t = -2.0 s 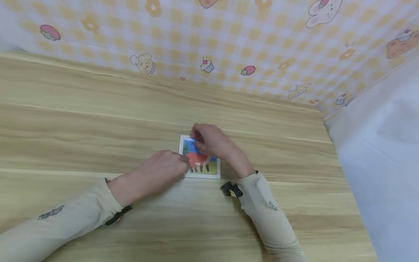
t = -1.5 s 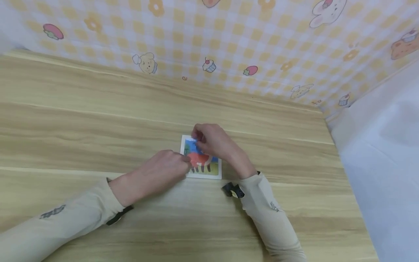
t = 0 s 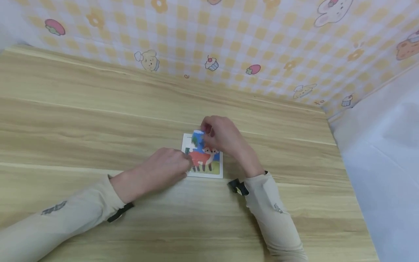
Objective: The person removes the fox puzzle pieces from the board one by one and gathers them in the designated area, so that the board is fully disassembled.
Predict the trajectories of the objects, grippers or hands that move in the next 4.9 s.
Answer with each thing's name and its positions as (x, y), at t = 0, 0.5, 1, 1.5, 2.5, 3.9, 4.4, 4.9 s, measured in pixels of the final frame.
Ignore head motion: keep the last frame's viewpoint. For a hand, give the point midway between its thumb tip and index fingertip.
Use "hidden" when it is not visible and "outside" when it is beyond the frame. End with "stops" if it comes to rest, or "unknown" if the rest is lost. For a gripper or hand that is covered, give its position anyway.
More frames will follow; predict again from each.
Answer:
puzzle piece with sky and green tree: (198, 137) (211, 137) (225, 135) (226, 137) (224, 137) hidden hidden hidden
right hand: (201, 135) (214, 136) (227, 133) (230, 135) (226, 131) (202, 136) stops

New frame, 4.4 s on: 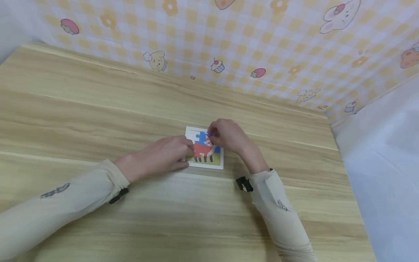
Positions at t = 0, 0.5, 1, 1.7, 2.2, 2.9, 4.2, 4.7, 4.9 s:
puzzle piece with sky and fox ear: (204, 137) (204, 137) (204, 137) (204, 137) (204, 136) (204, 135) (229, 134) (241, 138) (245, 140)
right hand: (206, 137) (205, 137) (206, 137) (208, 137) (207, 136) (207, 136) (233, 135) (244, 139) (248, 141)

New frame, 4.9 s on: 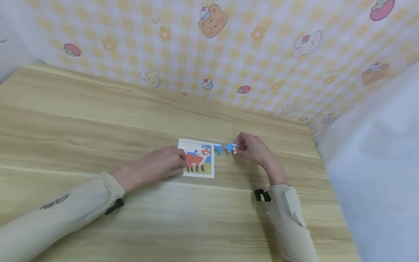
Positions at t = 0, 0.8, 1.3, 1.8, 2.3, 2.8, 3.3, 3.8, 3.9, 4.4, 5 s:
left hand: (181, 173) (180, 172) (181, 171) (177, 154) (177, 154) (176, 155) (176, 154) (178, 154) (177, 156) (178, 161) (176, 163)
right hand: (236, 149) (235, 149) (234, 149) (234, 151) (234, 151) (234, 152) (221, 144) (208, 149) stops

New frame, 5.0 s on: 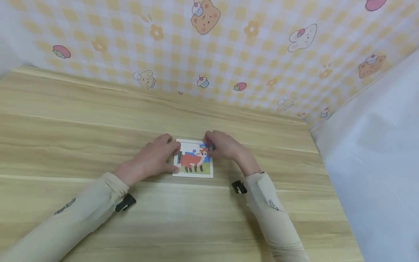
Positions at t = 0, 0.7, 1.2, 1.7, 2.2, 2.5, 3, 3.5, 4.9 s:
puzzle piece with fox head: (204, 149) (203, 149) (204, 149) (216, 146) (238, 141) (242, 142) (243, 145) (244, 148) (241, 150)
left hand: (174, 164) (172, 165) (175, 155) stops
right hand: (203, 150) (202, 149) (203, 150) (216, 146) (238, 143) (243, 144) (244, 148) stops

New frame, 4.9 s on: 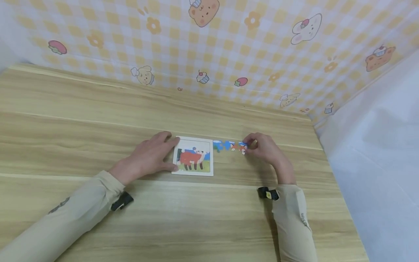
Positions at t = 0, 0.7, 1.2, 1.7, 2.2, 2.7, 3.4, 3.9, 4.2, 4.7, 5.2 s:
puzzle piece with fox rump: (183, 155) (183, 155) (183, 155) (183, 155) (183, 155) (183, 155) (183, 155) (183, 155) (182, 156) (185, 154) (206, 149)
right hand: (243, 148) (245, 145) (238, 142) (203, 150) (183, 155) (184, 155) (184, 155) (183, 154) (184, 155) (185, 155) (208, 150)

